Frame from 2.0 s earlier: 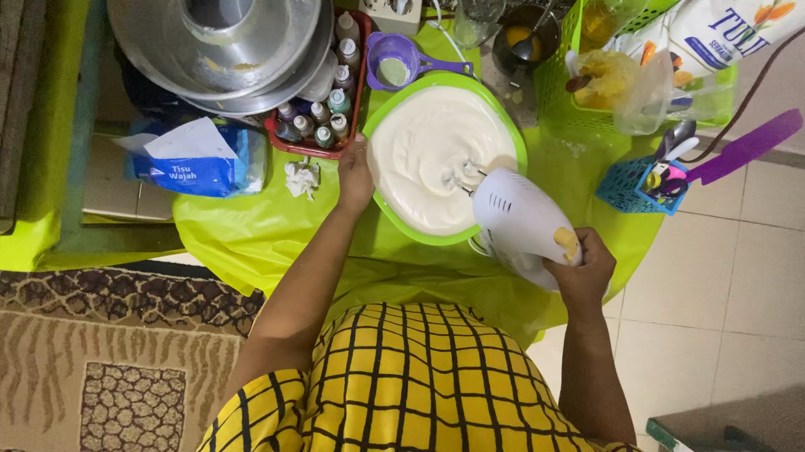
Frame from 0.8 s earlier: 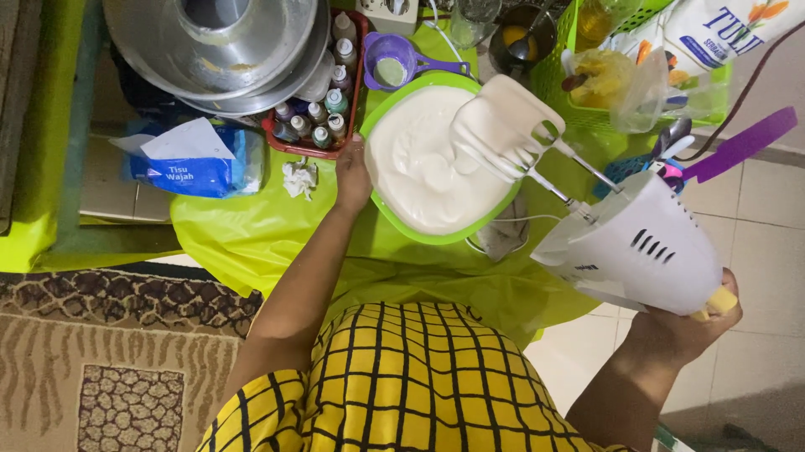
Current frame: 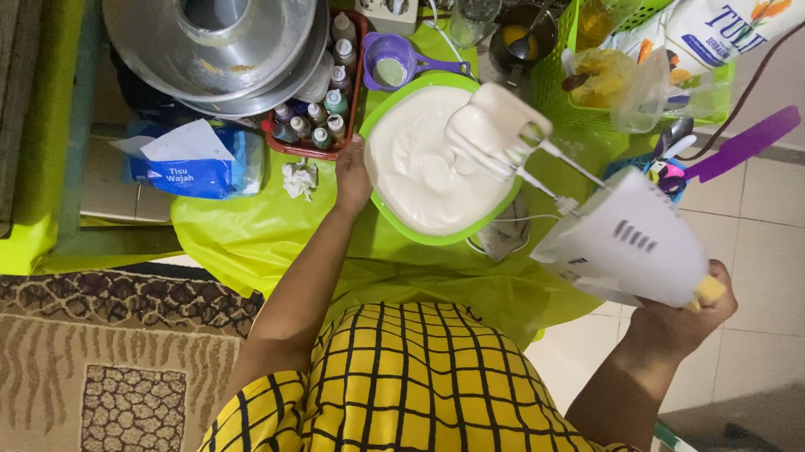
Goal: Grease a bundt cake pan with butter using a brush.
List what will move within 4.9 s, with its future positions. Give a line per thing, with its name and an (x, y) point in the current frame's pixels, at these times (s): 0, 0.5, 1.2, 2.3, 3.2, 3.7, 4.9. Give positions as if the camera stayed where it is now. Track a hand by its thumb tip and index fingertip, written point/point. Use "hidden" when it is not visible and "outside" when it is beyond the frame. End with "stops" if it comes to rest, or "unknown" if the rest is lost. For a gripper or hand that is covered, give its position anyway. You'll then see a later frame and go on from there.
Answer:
white electric hand mixer: (625, 241) (555, 217) (532, 167) (551, 176) stops
green bowl of batter: (438, 157) (445, 162) (435, 134) (302, 279) stops
aluminium bundt pan: (211, 28) (211, 28) (211, 28) (211, 28) (213, 22) (327, 121) (388, 158)
left hand: (356, 139)/(373, 151) (358, 153)/(371, 160) (341, 178)/(340, 172) (144, 156)/(135, 137) (106, 180)/(59, 151) (231, 265)/(211, 192) (276, 299)/(262, 203)
right hand: (648, 283)/(683, 270) (580, 251)/(606, 231) (554, 197)/(578, 161) (525, 75)/(535, 37) (334, 73)/(340, 56) (458, 180)/(473, 140) (302, 221)/(283, 178)

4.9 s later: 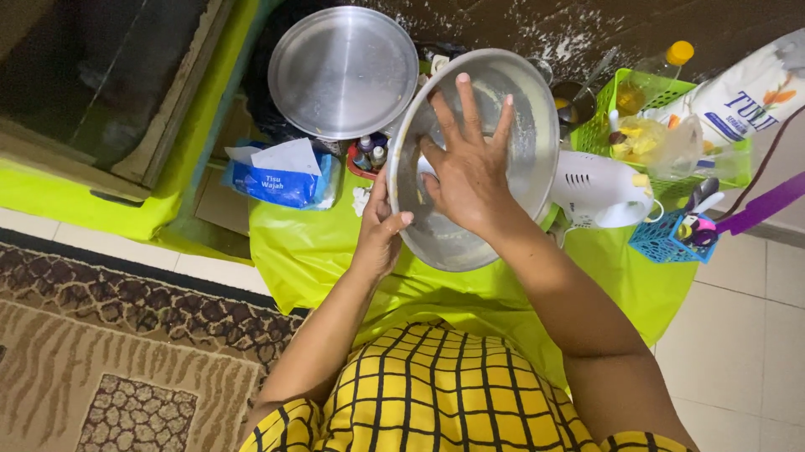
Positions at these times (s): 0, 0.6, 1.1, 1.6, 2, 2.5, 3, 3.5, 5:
aluminium bundt pan: (473, 159) (456, 155) (438, 144) (317, 126) (277, 148) (303, 163) (372, 212) (373, 209) (373, 225)
crumpled white tissue: (361, 200) (361, 200) hidden hidden hidden (402, 240) (399, 189) (331, 177) (346, 187)
left hand: (409, 220)/(398, 160) (393, 214)/(381, 164) (383, 205)/(368, 157) (271, 192)/(253, 161) (216, 218)/(220, 192) (212, 222)/(230, 201) (297, 218)/(302, 184) (308, 202)/(308, 170) (327, 208)/(323, 178)
right hand: (425, 177)/(423, 140) (404, 171)/(402, 142) (388, 153)/(390, 131) (401, 182)/(405, 188) (385, 207)/(382, 195) (393, 247)/(397, 245) (385, 199)/(378, 180) (322, 199)/(320, 195) (349, 191)/(356, 185)

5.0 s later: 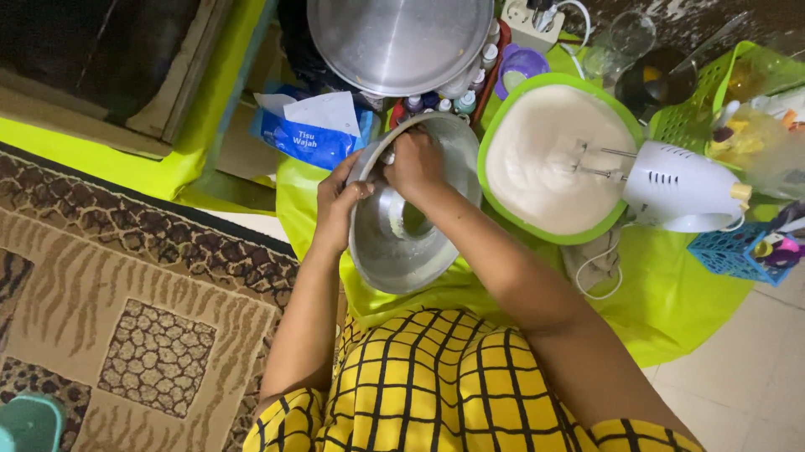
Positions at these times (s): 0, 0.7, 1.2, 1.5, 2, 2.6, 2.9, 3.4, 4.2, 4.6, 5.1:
aluminium bundt pan: (415, 203) (415, 204) (417, 204) (420, 207) (420, 205) (408, 200) (383, 196) (392, 167) (395, 224) (398, 218) (403, 207)
crumpled white tissue: (389, 157) (399, 155) hidden hidden hidden (398, 233) (482, 194) (470, 132) (476, 112) (467, 149) (458, 157)
left hand: (371, 191)/(368, 152) (369, 189)/(366, 153) (374, 186)/(369, 154) (375, 185)/(372, 155) (368, 181)/(367, 158) (338, 182)/(347, 159) (302, 182)/(313, 174) (286, 186)/(310, 172) (301, 201)/(326, 198) (315, 192)/(331, 193) (344, 119)/(339, 114)
right hand: (394, 165)/(401, 158) (395, 159)/(397, 155) (389, 180)/(387, 177) (364, 188)/(374, 192) (361, 207)/(372, 213) (408, 242)/(408, 248) (456, 196)/(456, 189) (462, 144)/(465, 150) (480, 94)/(478, 91) (469, 134)/(466, 130) (455, 140)/(455, 137)

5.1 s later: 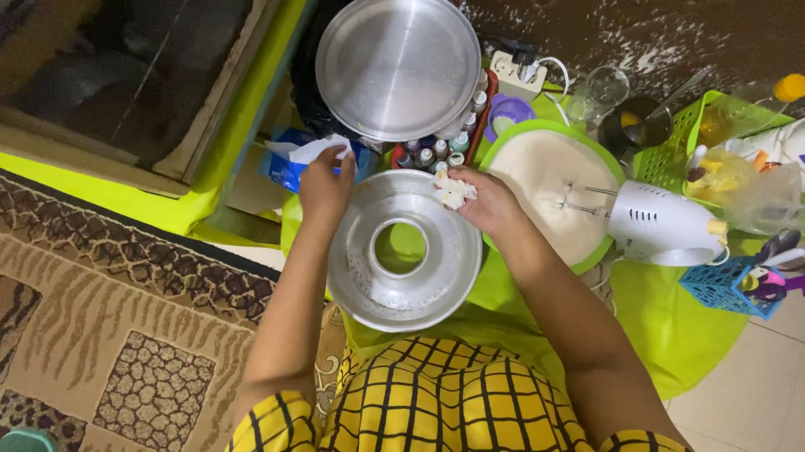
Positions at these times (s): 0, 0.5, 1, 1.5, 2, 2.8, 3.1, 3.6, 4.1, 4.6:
crumpled white tissue: (454, 190) (454, 170) (428, 105) hidden hidden hidden hidden hidden hidden hidden
round flat metal lid: (398, 67) (396, 65) outside (402, 8) (374, 45) (395, 56) stops
brush with dark red handle: (697, 173) (697, 173) (697, 173) (697, 173) (697, 173) (697, 173) (697, 173) (720, 156) (782, 126) (764, 130)
white-handled spoon: (697, 157) (697, 157) (697, 157) (697, 157) (697, 157) (697, 157) (685, 151) (729, 142) outside (763, 171)
left hand: (350, 154)/(345, 151) (342, 123)/(342, 127) (334, 43)/(335, 47) (326, 62)/(323, 61) (315, 101)/(318, 100) (439, 120)/(443, 104) (601, 148)/(624, 133) (688, 176)/(694, 159) (727, 136)/(742, 126) (716, 141)/(714, 140)
right hand: (452, 174)/(451, 172) (452, 153)/(453, 151) (427, 80)/(425, 83) (413, 67)/(402, 71) (444, 184)/(436, 168) (758, 235)/(752, 221) (697, 152)/(677, 132) (717, 144)/(720, 137) (800, 153)/(802, 155) (748, 173)/(747, 165)

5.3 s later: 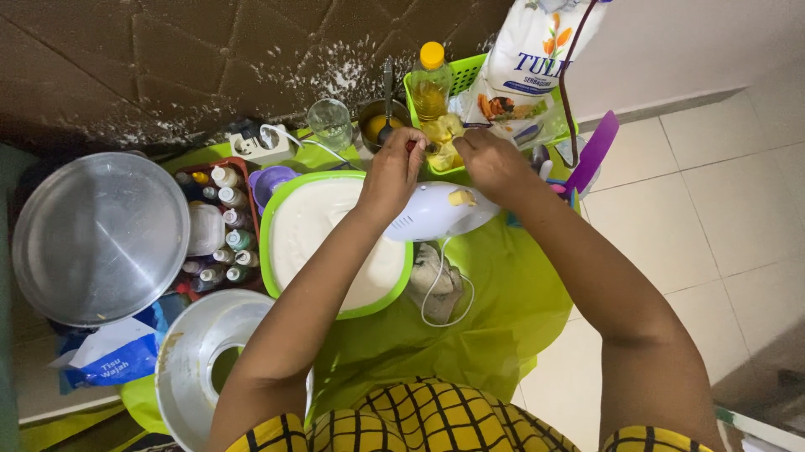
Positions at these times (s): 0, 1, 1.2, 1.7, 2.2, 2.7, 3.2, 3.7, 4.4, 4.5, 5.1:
brush with dark red handle: (420, 142) (412, 134) (414, 133) (422, 123) (255, 285) (169, 430) outside (159, 429) (211, 359) (217, 357) (211, 369)
white-handled spoon: (460, 142) (458, 148) (470, 142) (515, 144) (475, 225) (308, 326) (263, 338) (262, 346) (531, 143) (537, 124) (484, 136)
left hand: (421, 143)/(423, 143) (412, 135)/(416, 133) (409, 134)/(415, 131) (393, 124)/(407, 118) (193, 317)/(228, 291) outside/(172, 436) (171, 450)/(188, 424) (189, 397)/(194, 387) (209, 354)/(203, 351) (211, 354)/(204, 352) (215, 356)/(212, 349)
right hand: (465, 147)/(457, 141) (463, 153)/(458, 148) (478, 142)/(470, 135) (538, 137)/(536, 133) (507, 210)/(502, 208) (311, 320)/(306, 323) (259, 340)/(255, 342) (253, 354)/(248, 360) (548, 134)/(544, 141) (560, 109)/(555, 116) (438, 137)/(455, 112)

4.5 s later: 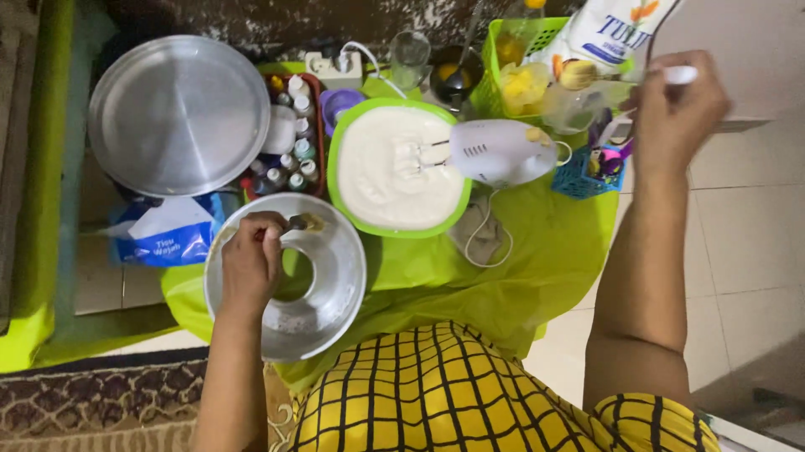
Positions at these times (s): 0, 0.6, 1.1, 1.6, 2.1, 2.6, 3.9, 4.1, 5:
aluminium bundt pan: (287, 275) (287, 275) (287, 275) (299, 265) (274, 251) (330, 206) (348, 202) (339, 194) (366, 185)
brush with dark red handle: (293, 223) (291, 230) (339, 231) (343, 220) (348, 207) (418, 170) (401, 178) (418, 200) (334, 239)
white-handled spoon: (629, 77) (572, 83) (530, 88) stops
left hand: (275, 231)/(269, 228) (279, 232)/(276, 227) (331, 235)/(326, 230) (216, 282)/(218, 279) (177, 299)/(154, 279) (206, 257)/(190, 227) (231, 243)/(225, 221) (222, 242)/(213, 220) (267, 243)/(257, 201)
right hand: (659, 61)/(654, 65) (528, 75)/(557, 48) (338, 237)/(335, 225) (349, 216)/(342, 213) (359, 208)/(349, 202) (425, 186)/(417, 166) (418, 203)/(398, 184) (442, 208)/(432, 207) (349, 259)/(323, 260)

